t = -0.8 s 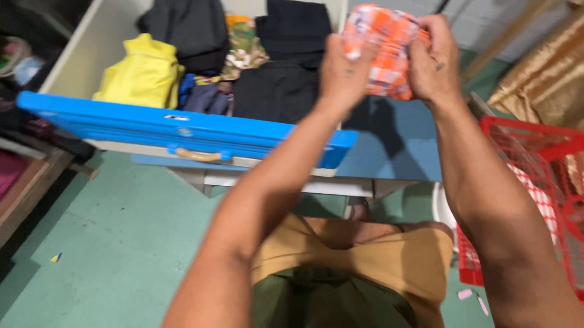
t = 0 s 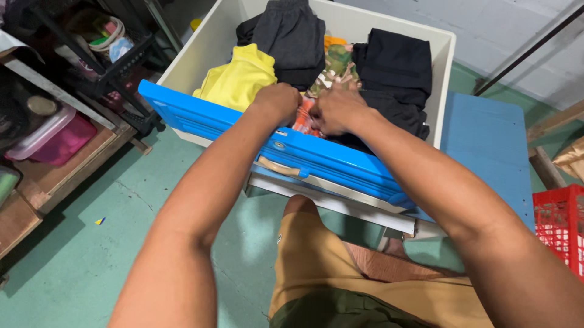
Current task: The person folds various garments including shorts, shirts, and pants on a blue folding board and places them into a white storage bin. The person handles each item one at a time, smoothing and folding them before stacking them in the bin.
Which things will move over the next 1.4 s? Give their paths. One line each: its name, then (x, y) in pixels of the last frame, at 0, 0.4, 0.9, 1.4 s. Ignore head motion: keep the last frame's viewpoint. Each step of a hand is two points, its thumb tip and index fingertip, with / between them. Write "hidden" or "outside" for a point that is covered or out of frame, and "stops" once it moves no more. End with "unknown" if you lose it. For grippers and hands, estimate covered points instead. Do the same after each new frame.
folded orange plaid garment: (306, 116) (323, 126) (309, 125) (309, 125)
left hand: (290, 115)/(296, 110) (312, 120)/(305, 109) (344, 203)/(326, 134) (340, 226)/(327, 140)
right hand: (316, 129)/(313, 119) (333, 135)/(331, 110) (371, 209)/(379, 147) (380, 218)/(390, 142)

